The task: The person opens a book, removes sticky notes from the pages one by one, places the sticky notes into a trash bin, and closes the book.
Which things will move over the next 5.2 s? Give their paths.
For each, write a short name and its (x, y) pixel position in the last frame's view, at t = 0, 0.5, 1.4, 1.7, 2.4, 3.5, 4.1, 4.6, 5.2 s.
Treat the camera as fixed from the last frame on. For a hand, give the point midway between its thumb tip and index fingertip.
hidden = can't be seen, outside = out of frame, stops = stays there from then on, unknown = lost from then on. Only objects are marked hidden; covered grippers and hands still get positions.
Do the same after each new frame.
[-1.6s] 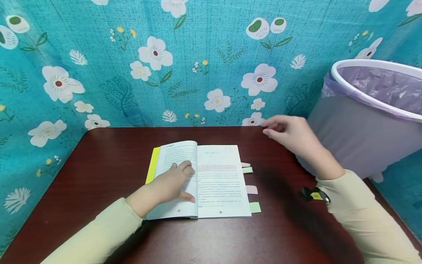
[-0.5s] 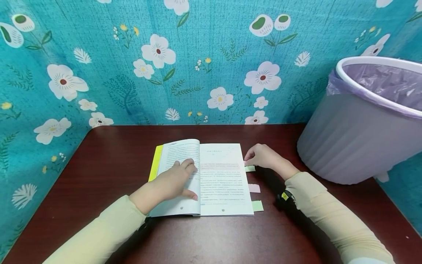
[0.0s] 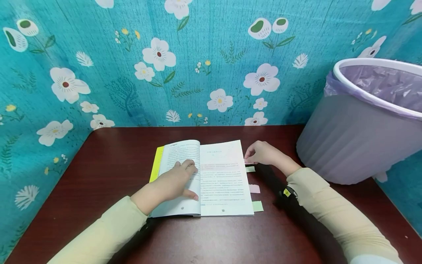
pink sticky note strip: (249, 161) (245, 156) (226, 146) (225, 146) (222, 149) (240, 160) stops
left hand: (201, 184) (202, 184) (223, 166) (230, 171) (225, 175) (195, 176) (205, 181) (208, 189) (209, 189)
right hand: (249, 162) (246, 156) (231, 146) (228, 146) (231, 148) (247, 164) (244, 165) (245, 164) (241, 161)

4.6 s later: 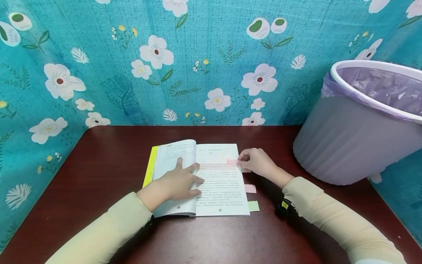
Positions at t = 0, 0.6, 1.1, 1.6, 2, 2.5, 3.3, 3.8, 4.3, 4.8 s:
pink sticky note strip: (236, 163) (236, 163) (235, 163) (235, 162) (239, 161) (239, 159) (244, 154) (255, 145) (271, 138) (291, 118)
right hand: (242, 164) (238, 161) (240, 161) (239, 161) (242, 158) (244, 157) (250, 154) (264, 144) (281, 136) (304, 117)

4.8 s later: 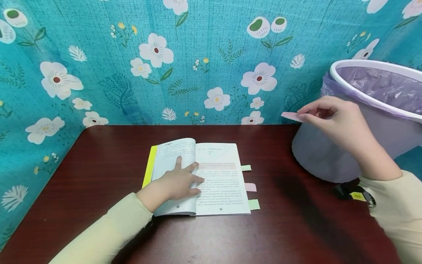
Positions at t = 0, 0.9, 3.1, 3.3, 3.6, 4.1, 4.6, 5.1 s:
pink sticky note strip: (292, 117) (345, 83) hidden hidden hidden hidden hidden hidden
right hand: (304, 115) (361, 79) unknown

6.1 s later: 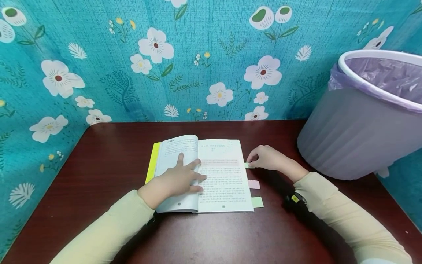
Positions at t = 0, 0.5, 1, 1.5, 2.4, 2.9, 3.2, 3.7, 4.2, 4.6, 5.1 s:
green sticky note strip: (249, 166) (249, 166) (249, 159) (246, 149) (231, 138) (227, 137) (223, 138) (220, 141) (231, 147) (243, 158) (242, 163)
left hand: (208, 185) (207, 185) (207, 185) (203, 183) (192, 167) (207, 158) (215, 161) (217, 163) (198, 159) (191, 166) (189, 176)
right hand: (252, 166) (251, 167) (250, 161) (246, 154) (228, 142) (224, 144) (220, 145) (219, 147) (231, 153) (246, 162) (248, 168)

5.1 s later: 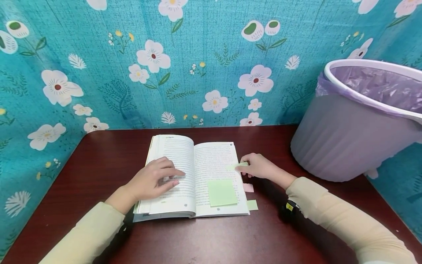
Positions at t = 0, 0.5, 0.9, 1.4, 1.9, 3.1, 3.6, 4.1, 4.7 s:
green sticky note strip: (237, 166) (234, 168) (231, 170) (234, 170) (236, 170) (238, 168) (243, 170) (249, 162) (264, 141)
left hand: (186, 180) (185, 190) (195, 194) (200, 198) (203, 198) unknown
right hand: (243, 171) (238, 174) (235, 174) (237, 172) (241, 171) (249, 169) (255, 172) (263, 164) (283, 139)

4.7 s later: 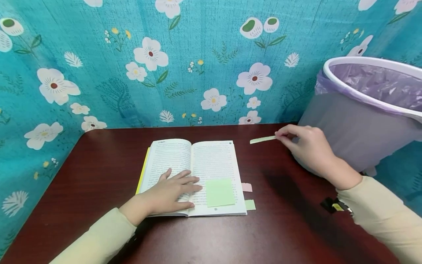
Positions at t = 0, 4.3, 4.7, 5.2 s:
right hand: (282, 137) (376, 67) (341, 84) (289, 117)

